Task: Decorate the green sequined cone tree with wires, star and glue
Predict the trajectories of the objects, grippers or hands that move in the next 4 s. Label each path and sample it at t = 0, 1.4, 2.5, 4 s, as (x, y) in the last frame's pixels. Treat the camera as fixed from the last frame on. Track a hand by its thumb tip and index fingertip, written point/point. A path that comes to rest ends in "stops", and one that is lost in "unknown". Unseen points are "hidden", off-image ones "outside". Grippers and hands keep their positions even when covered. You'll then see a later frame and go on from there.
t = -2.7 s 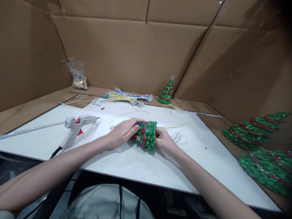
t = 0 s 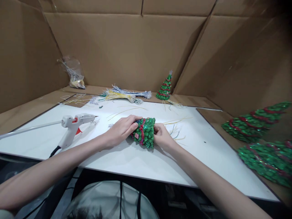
left hand: (139, 124)/(144, 120) (138, 127)/(145, 120) (138, 129)/(144, 120) (139, 130)/(144, 120)
right hand: (142, 133)/(141, 134) (140, 135)/(143, 136) (142, 136)/(145, 138) (140, 137)/(142, 138)

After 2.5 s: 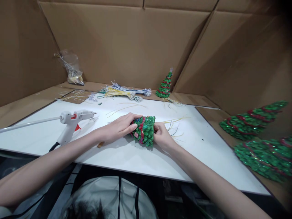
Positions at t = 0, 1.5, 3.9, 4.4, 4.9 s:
left hand: (138, 126)/(143, 117) (138, 127)/(144, 117) (129, 128)/(136, 129) (126, 128)/(135, 130) (129, 124)/(137, 121)
right hand: (141, 133)/(145, 135) (140, 133)/(141, 134) (139, 129)/(139, 129) stops

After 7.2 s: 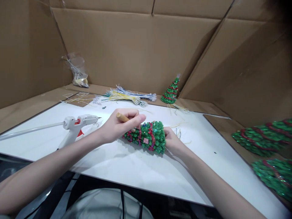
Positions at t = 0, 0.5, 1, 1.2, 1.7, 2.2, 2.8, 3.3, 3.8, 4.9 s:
wooden-handled awl: (125, 119) (129, 118) (137, 113) (140, 113) (134, 116) (127, 126) (144, 116) (122, 115) (130, 130) hidden
left hand: (145, 117)/(138, 131) (141, 125)/(145, 126) (147, 124)/(142, 125) (149, 125)/(143, 125) (145, 126)/(140, 129) (140, 130)/(138, 135) (150, 126)/(144, 127) (139, 118)/(145, 120) (143, 135)/(146, 125) (143, 123)/(141, 132)
right hand: (149, 143)/(149, 140) (150, 141)/(152, 140) (160, 124)/(159, 137) (159, 124)/(155, 138) (160, 124)/(152, 137) (160, 124)/(153, 137) (160, 124)/(153, 137) (164, 125)/(162, 136) unknown

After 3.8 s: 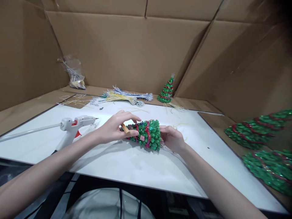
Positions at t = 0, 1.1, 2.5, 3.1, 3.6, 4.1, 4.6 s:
green sequined cone tree with star and wires: (145, 134) (144, 135) (144, 135) (141, 134) (140, 134) (139, 133) (144, 135)
left hand: (139, 133)/(141, 124) (138, 122)/(137, 130) (136, 122)/(137, 130) (136, 116)/(140, 117) (125, 120)/(128, 121) (133, 122)/(132, 121) (131, 143)/(137, 128)

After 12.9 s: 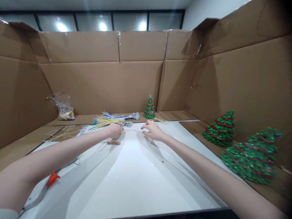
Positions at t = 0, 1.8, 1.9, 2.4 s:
green sequined cone tree with red garland: (252, 158) (249, 158) (247, 155) (136, 148)
left hand: (122, 135)/(121, 131) (100, 131)/(98, 133) (98, 130)/(96, 133) (98, 129)/(96, 132)
right hand: (142, 132)/(141, 130) (252, 137)/(255, 130) (247, 136)/(246, 122) (145, 130)/(147, 128)

